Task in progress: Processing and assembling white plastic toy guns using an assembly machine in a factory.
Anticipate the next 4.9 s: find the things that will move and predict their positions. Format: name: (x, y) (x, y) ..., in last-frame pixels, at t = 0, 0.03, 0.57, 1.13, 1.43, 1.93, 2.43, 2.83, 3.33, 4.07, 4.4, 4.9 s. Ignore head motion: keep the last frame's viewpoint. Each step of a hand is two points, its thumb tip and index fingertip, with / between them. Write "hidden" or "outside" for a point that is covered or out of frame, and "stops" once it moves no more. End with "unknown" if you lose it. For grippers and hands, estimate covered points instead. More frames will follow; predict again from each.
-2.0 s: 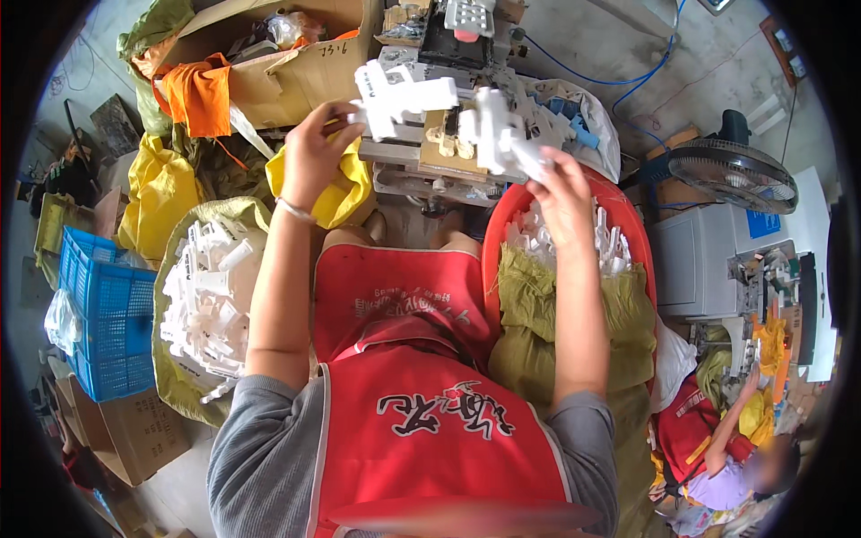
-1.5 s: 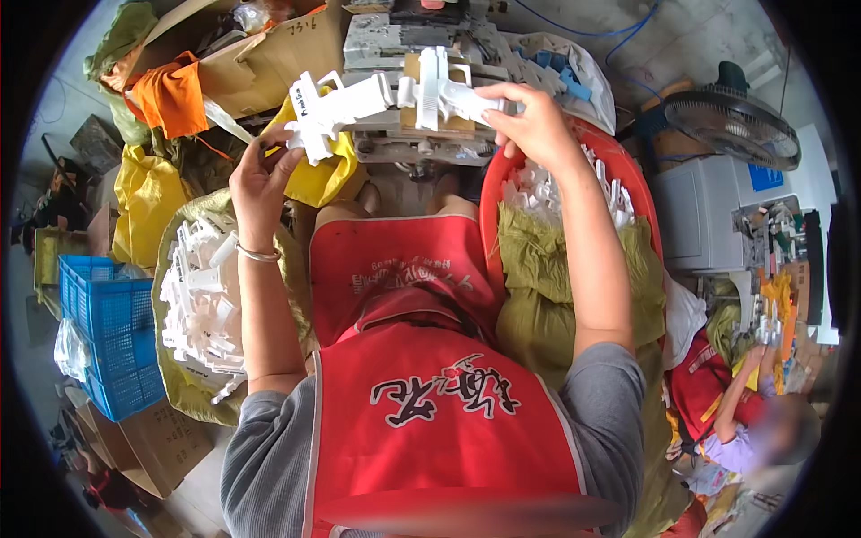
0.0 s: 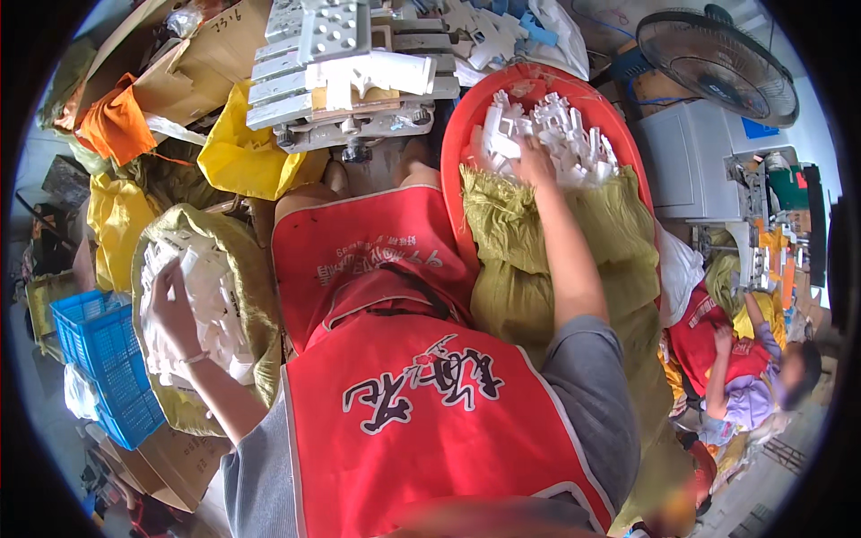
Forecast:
white plastic toy gun: (366, 74) (366, 74) (366, 74) (398, 52) (305, 72) (323, 109) hidden hidden hidden hidden hidden hidden
white plastic toy gun: (504, 132) (505, 132) (564, 105) (556, 50) (375, 57) (366, 67) stops
white plastic toy gun: hidden hidden hidden hidden hidden hidden hidden hidden hidden hidden (556, 154) (695, 91)
left hand: (173, 278)/(171, 268) (177, 270)/(175, 260) (234, 168)/(232, 156) (316, 78)/(311, 47) (240, 123)/(228, 100) (235, 202)/(215, 178) (151, 357)/(138, 352) (140, 339)/(133, 331) (172, 299)/(170, 292) (227, 210)/(226, 204) (258, 162)/(256, 153) (319, 86)/(317, 52)
right hand: (514, 155)/(516, 132) (513, 159)/(514, 136) (583, 120)/(590, 97) (586, 113)/(583, 92) (430, 83)/(430, 60) (454, 82)/(450, 52) (583, 117)/(577, 105) (558, 145)/(557, 143) (507, 139)/(523, 117) (564, 184)/(568, 170) (570, 175)/(571, 156) (671, 131)/(695, 126)

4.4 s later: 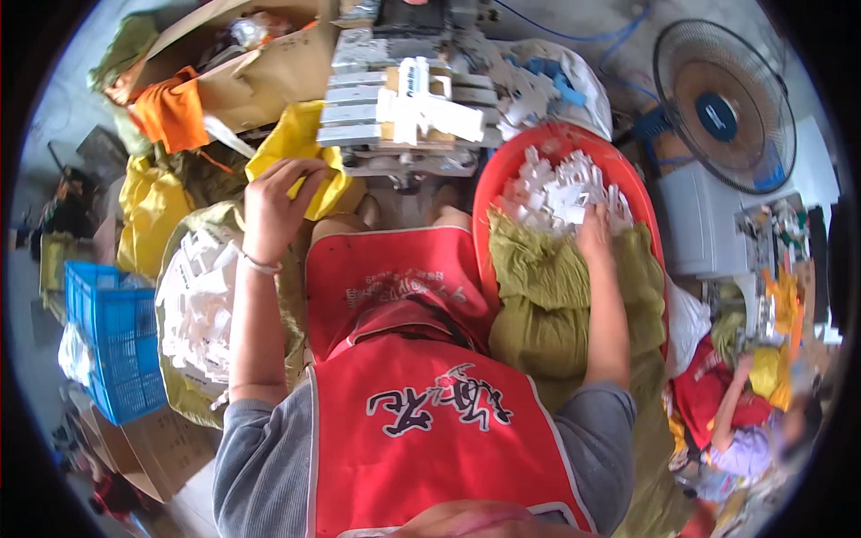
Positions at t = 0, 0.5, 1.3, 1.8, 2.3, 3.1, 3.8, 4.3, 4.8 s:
white plastic toy gun: (426, 108) (422, 105) (323, 131) (224, 237) (214, 270) hidden hidden hidden hidden
white plastic toy gun: (576, 204) (697, 139) (423, 104) stops
white plastic toy gun: hidden hidden hidden hidden hidden (531, 171) (589, 174) (573, 175) (559, 178)
left hand: (320, 172)/(319, 164) (380, 117)/(382, 86) (296, 171)/(289, 154) (229, 267)/(215, 256) (222, 282)/(212, 271) (262, 256)/(260, 247) (313, 243)/(313, 236) (317, 205)/(316, 199) (356, 131)/(356, 111)
right hand: (588, 225)/(590, 207) (676, 177)/(698, 173) (464, 133)/(448, 98) (530, 158)/(525, 140) (539, 172)/(536, 161) (527, 191)/(539, 180) (612, 174)/(601, 167) (603, 185)/(578, 169) (566, 194)/(562, 175)

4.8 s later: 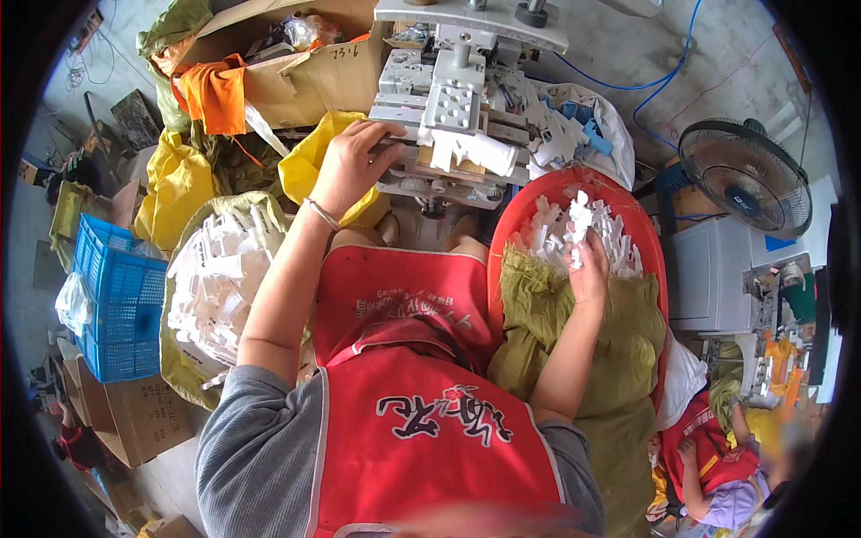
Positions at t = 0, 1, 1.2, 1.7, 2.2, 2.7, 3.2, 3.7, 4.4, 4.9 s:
white plastic toy gun: (464, 145) (348, 143) (320, 166) (198, 258) hidden hidden hidden hidden hidden hidden
white plastic toy gun: (580, 226) (468, 130) (448, 135) (464, 136) stops
open green woven sack of toy guns: (222, 292) (222, 292) (222, 292) (222, 292) (231, 304) (217, 314) (220, 306) (228, 309) (207, 301) (210, 301)
left hand: (397, 151)/(401, 132) (312, 170)/(306, 150) (293, 195)/(286, 175) (195, 289)/(180, 277) (171, 351)/(157, 348) (144, 374)/(146, 369) (152, 393)/(153, 386) (153, 352)/(152, 350) (109, 319)/(109, 321) (121, 300)/(115, 298)
right hand: (584, 242)/(582, 223) (494, 165)/(485, 129) (487, 168)/(479, 133) (512, 213)/(505, 205) (294, 236)/(316, 223) (282, 180)/(279, 190) (270, 234)/(275, 240) (281, 246)/(283, 235) (237, 159)/(252, 161) (249, 185)/(256, 162)

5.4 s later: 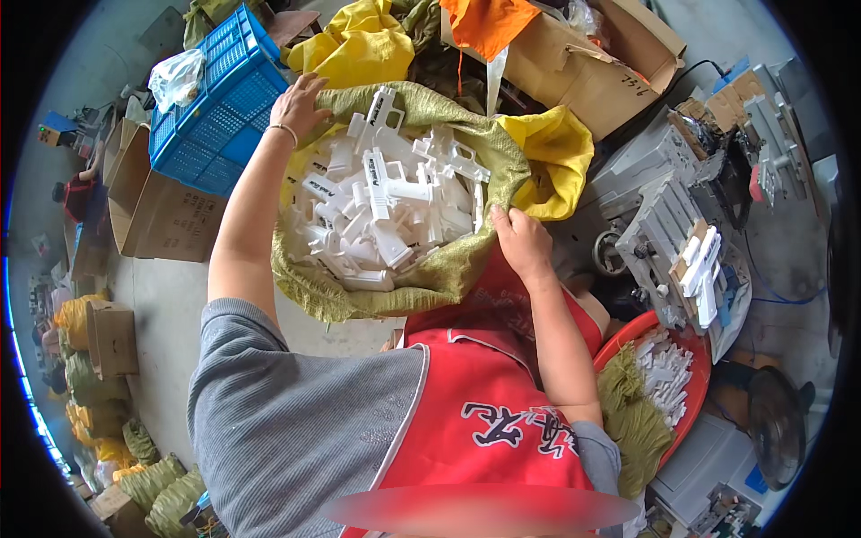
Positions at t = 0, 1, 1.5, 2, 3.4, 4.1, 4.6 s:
white plastic toy gun: hidden hidden hidden hidden (687, 431) (679, 412) (672, 418)
open green woven sack of toy guns: (390, 199) (352, 187) (348, 179) stops
left hand: (327, 108)/(324, 88) (278, 120)/(279, 107) (411, 180)/(423, 171) (589, 339)/(600, 342) (576, 384)/(577, 383) (495, 323)/(492, 316) (520, 330)/(518, 323)
right hand: (491, 211)/(505, 222) (514, 204)/(508, 219) (652, 361)/(652, 358) (657, 343)/(658, 339) outside (659, 403)/(667, 403) (636, 443)/(649, 437)

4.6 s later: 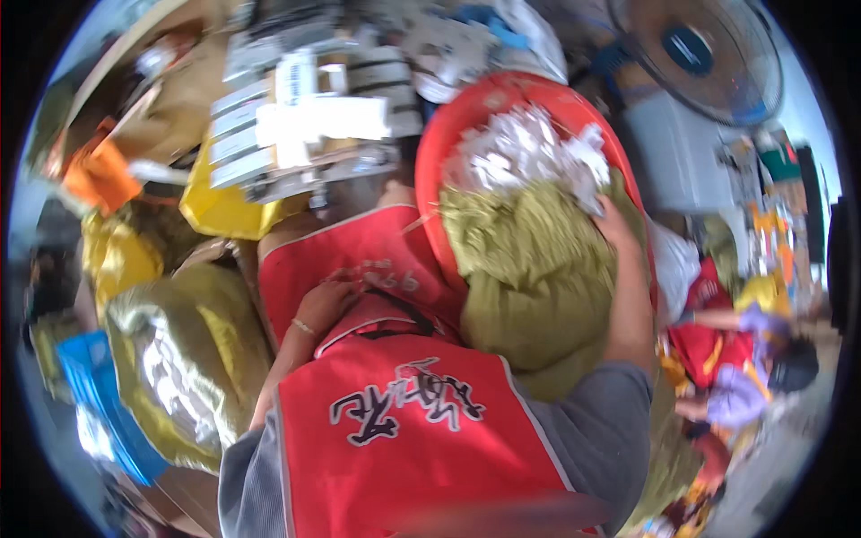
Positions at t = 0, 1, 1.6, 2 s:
white plastic toy gun: (315, 116) (298, 89) (163, 248) hidden
white plastic toy gun: (587, 164) (465, 68) (307, 116) (307, 116)
left hand: (355, 298)/(350, 294) (257, 138)/(244, 112) (171, 301)/(155, 294) (151, 442)/(141, 440)
right hand: (589, 215)/(595, 195) (502, 122)/(500, 88) (462, 97)/(449, 80) (712, 229)/(732, 228)

